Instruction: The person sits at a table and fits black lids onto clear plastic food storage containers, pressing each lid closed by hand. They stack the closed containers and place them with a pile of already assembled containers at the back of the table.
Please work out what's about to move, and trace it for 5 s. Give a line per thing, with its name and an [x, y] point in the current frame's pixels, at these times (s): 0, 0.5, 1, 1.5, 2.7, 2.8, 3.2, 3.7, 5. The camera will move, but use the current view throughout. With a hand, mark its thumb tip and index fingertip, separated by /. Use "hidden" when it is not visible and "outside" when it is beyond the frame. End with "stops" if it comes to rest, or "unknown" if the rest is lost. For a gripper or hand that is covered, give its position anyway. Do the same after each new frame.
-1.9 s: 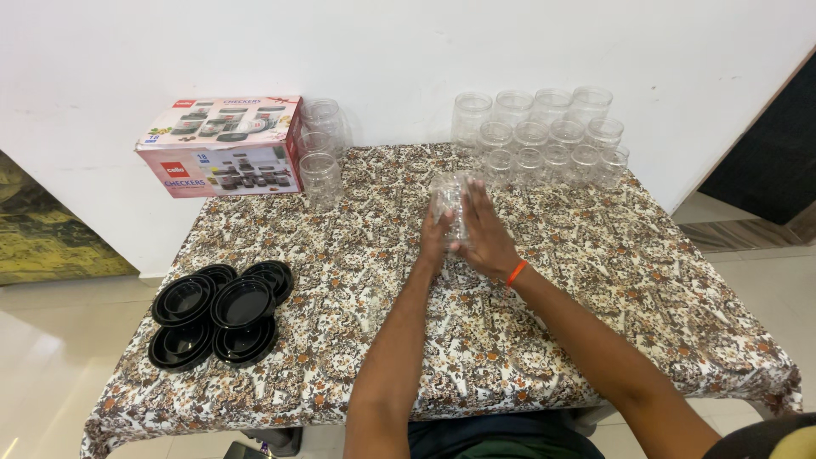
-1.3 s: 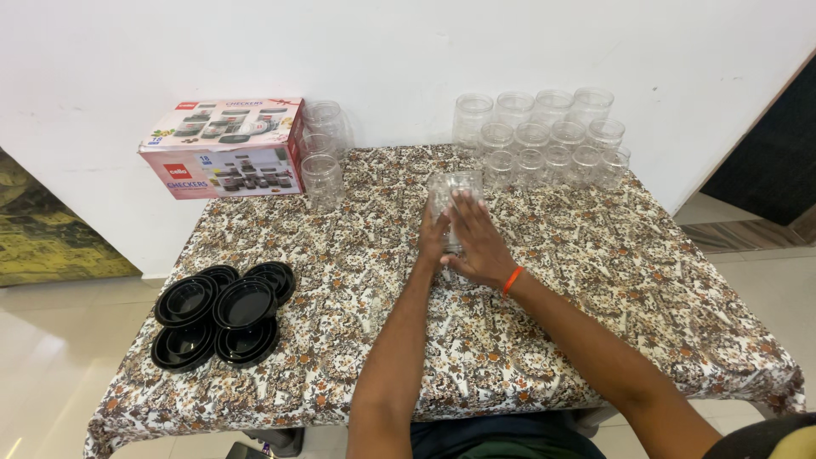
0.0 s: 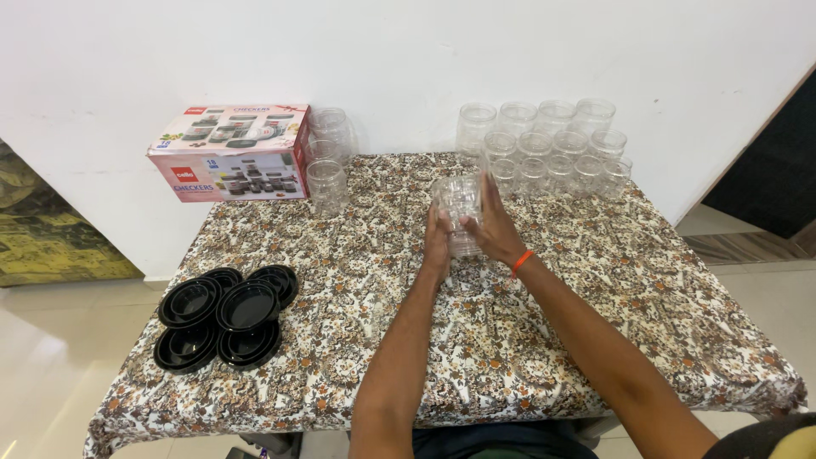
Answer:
clear plastic container: [460, 214] [438, 207] [463, 218] [452, 207] [441, 212] [442, 211] [446, 212] [444, 210] [457, 213]
small whitish wipe: [483, 181] [460, 209] [490, 182] [480, 197] [456, 206] [456, 205] [458, 204] [464, 199] [468, 187]
left hand: [443, 209]/[432, 197] [419, 208]/[410, 197] [441, 211]/[441, 196] [425, 211]/[429, 207] [430, 211]/[422, 211] [430, 208]/[426, 206] [430, 211]/[430, 211] [435, 211]/[422, 211] [442, 214]/[437, 202]
right hand: [468, 219]/[487, 174] [444, 266]/[457, 203] [472, 224]/[497, 172] [465, 230]/[481, 192] [448, 262]/[452, 209] [449, 255]/[458, 203] [450, 259]/[452, 208] [456, 249]/[468, 199] [452, 237]/[466, 186]

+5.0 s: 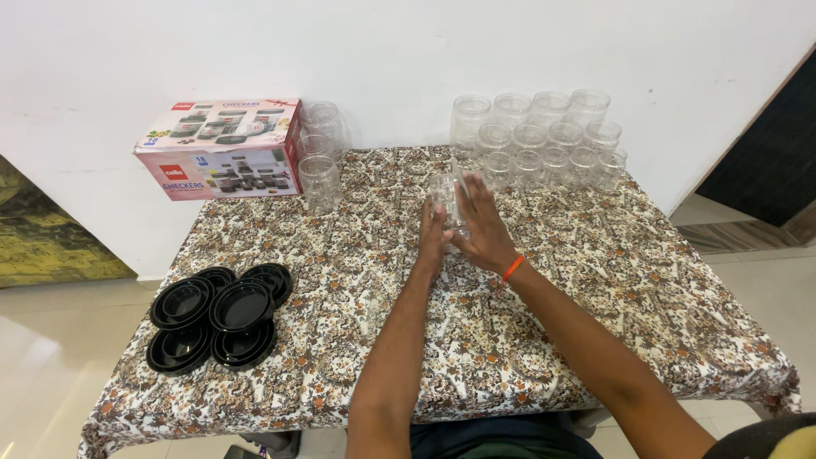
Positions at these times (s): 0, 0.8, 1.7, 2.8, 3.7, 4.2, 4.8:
clear plastic container: [451, 208] [453, 209] [426, 203] [419, 199] [425, 202] [439, 204] [464, 219]
small whitish wipe: [463, 182] [457, 194] [446, 226] [461, 214] [452, 217] [472, 208] [473, 186]
left hand: [436, 209]/[432, 197] [435, 204]/[431, 195] [410, 207]/[402, 204] [409, 206]/[409, 205] [424, 207]/[402, 206] [438, 209]/[415, 202] [454, 211]/[436, 203]
right hand: [447, 233]/[460, 181] [436, 252]/[440, 199] [461, 232]/[440, 213] [470, 225]/[457, 207] [462, 238]/[434, 236] [474, 220]/[466, 198] [492, 213]/[465, 189]

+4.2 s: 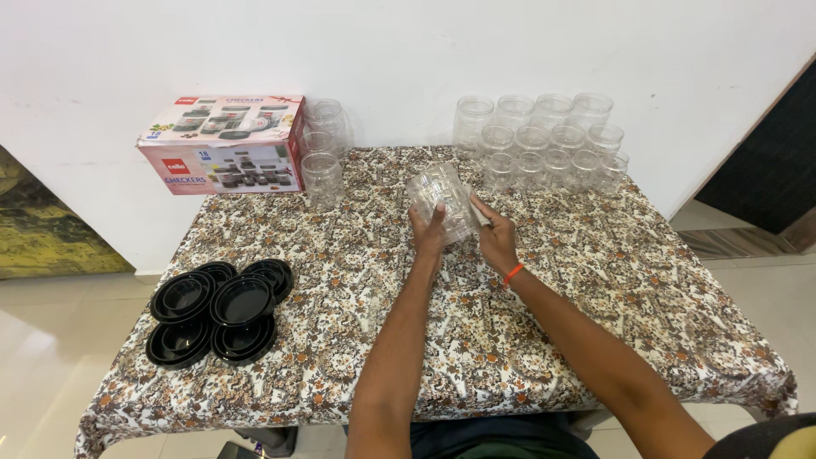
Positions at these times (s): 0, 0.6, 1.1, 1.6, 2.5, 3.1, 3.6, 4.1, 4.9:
clear plastic container: [442, 203] [467, 218] [442, 202] [463, 213] [454, 204] [442, 202] [452, 209] stops
small whitish wipe: [476, 208] [478, 185] [456, 218] [489, 195] [485, 199] [469, 207] [484, 207] [461, 193] [450, 198]
left hand: [442, 208]/[418, 201] [457, 210]/[438, 202] [416, 205]/[418, 201] [435, 205]/[447, 197] [425, 204]/[439, 202] [414, 204]/[425, 198] [422, 203]/[421, 204] [432, 204]/[428, 195] [430, 197]/[440, 193]
right hand: [477, 219]/[470, 198] [496, 213]/[469, 189] [472, 237]/[437, 228] [489, 205]/[486, 188] [484, 203]/[477, 184] [472, 219]/[465, 200] [486, 212]/[479, 197] [474, 222]/[449, 206] [464, 227]/[437, 213]

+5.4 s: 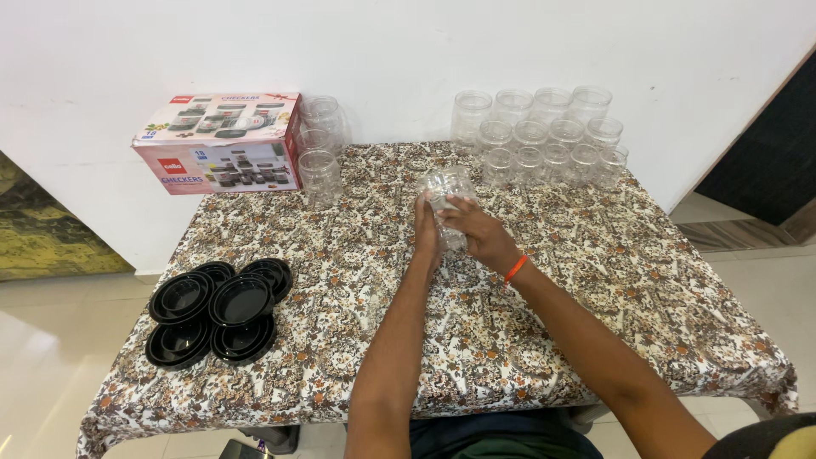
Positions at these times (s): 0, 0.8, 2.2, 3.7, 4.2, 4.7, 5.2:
clear plastic container: [447, 207] [460, 213] [432, 203] [463, 210] [458, 209] [435, 198] [430, 195]
small whitish wipe: [447, 208] [484, 188] [475, 213] [490, 188] [455, 186] [475, 209] [459, 215]
left hand: [423, 200]/[426, 190] [436, 199]/[432, 195] [396, 208]/[410, 187] [437, 202]/[441, 194] [440, 202]/[441, 197] [403, 201]/[416, 197] [399, 204]/[415, 192]
right hand: [467, 222]/[441, 220] [485, 199]/[479, 187] [475, 212]/[468, 206] [490, 193]/[482, 193] [465, 210]/[442, 202] [475, 211]/[466, 203] [471, 219]/[451, 205]

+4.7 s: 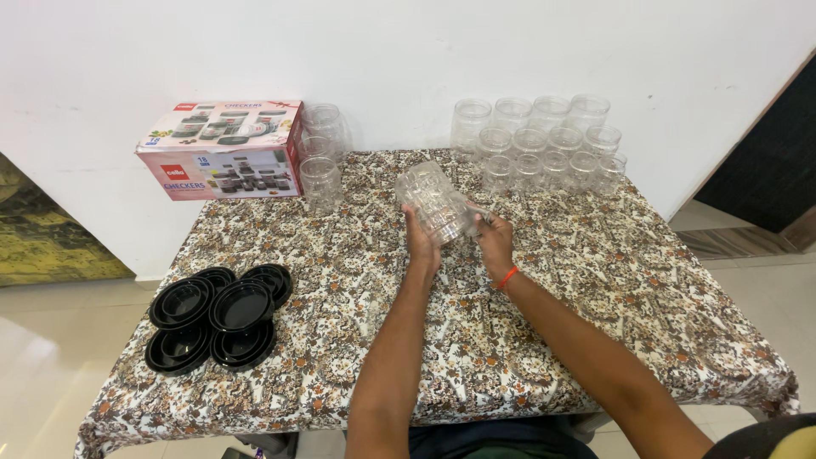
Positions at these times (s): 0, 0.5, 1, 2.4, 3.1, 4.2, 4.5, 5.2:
small whitish wipe: [474, 214] [459, 219] [478, 215] [439, 206] [463, 203] [450, 204] [463, 221] [444, 197]
left hand: [403, 206]/[416, 202] [399, 209]/[415, 197] [402, 201]/[418, 201] [418, 208]/[422, 201] [410, 203]/[414, 200] [411, 209]/[420, 202] [383, 214]/[404, 199] [439, 210]/[421, 198]
right hand: [474, 216]/[466, 208] [471, 224]/[450, 210] [487, 207]/[479, 207] [461, 228]/[431, 222] [472, 219]/[460, 206] [463, 228]/[441, 220] [469, 223]/[459, 210] [462, 214]/[441, 201]

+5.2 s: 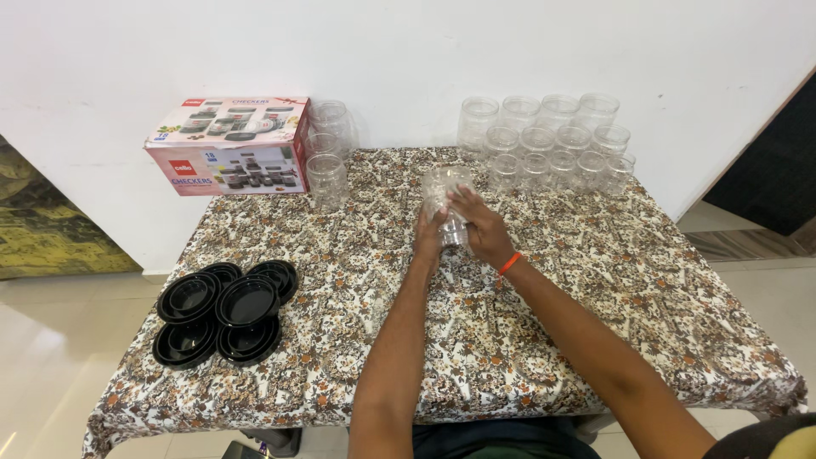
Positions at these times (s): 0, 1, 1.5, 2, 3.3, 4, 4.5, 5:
clear plastic container: [447, 205] [444, 200] [464, 210] [473, 214] [456, 209] [448, 203] [465, 208] [431, 198]
small whitish wipe: [451, 196] [478, 218] [477, 182] [488, 178] [467, 187] [450, 203] [495, 200] [450, 209]
left hand: [446, 210]/[428, 198] [429, 205]/[420, 195] [456, 212]/[437, 198] [467, 214]/[446, 202] [451, 208]/[439, 194] [430, 204]/[430, 198] [442, 207]/[445, 196] [407, 206]/[424, 201]
right hand: [470, 214]/[449, 201] [475, 217]/[466, 210] [493, 201]/[473, 190] [492, 197]/[484, 182] [478, 213]/[457, 198] [471, 222]/[443, 216] [487, 200]/[483, 193] [465, 221]/[444, 212]

